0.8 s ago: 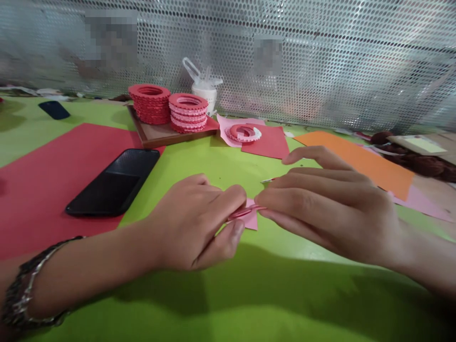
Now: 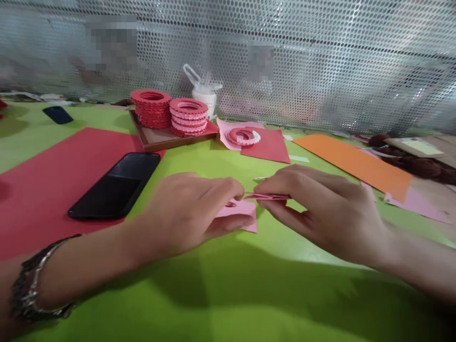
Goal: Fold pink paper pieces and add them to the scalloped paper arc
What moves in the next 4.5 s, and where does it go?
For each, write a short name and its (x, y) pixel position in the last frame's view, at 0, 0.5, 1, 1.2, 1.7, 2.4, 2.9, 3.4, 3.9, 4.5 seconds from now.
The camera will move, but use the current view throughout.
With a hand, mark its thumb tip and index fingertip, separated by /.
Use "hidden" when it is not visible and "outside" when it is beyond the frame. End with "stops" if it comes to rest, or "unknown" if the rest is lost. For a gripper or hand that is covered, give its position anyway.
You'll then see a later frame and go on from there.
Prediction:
folded pink paper piece: (258, 197) (255, 205) (255, 200) (249, 197) (244, 202) (242, 207) (243, 203) (241, 206) (242, 213) (247, 212)
left hand: (255, 217)/(234, 197) (236, 199)/(227, 207) (230, 199)/(245, 193) (229, 199)/(257, 193) (243, 211)/(272, 176) (242, 212)/(266, 181) (243, 201)/(267, 203) (242, 215)/(265, 210) (257, 230)/(263, 214) (251, 226)/(248, 198)
right hand: (262, 193)/(266, 201) (269, 193)/(262, 212) (272, 191)/(260, 206) (268, 195)/(258, 196) (265, 194)/(266, 201) (267, 198)/(260, 207) (270, 197)/(269, 210) (310, 210)/(267, 213) (288, 209)/(274, 224) (270, 204)/(252, 207)

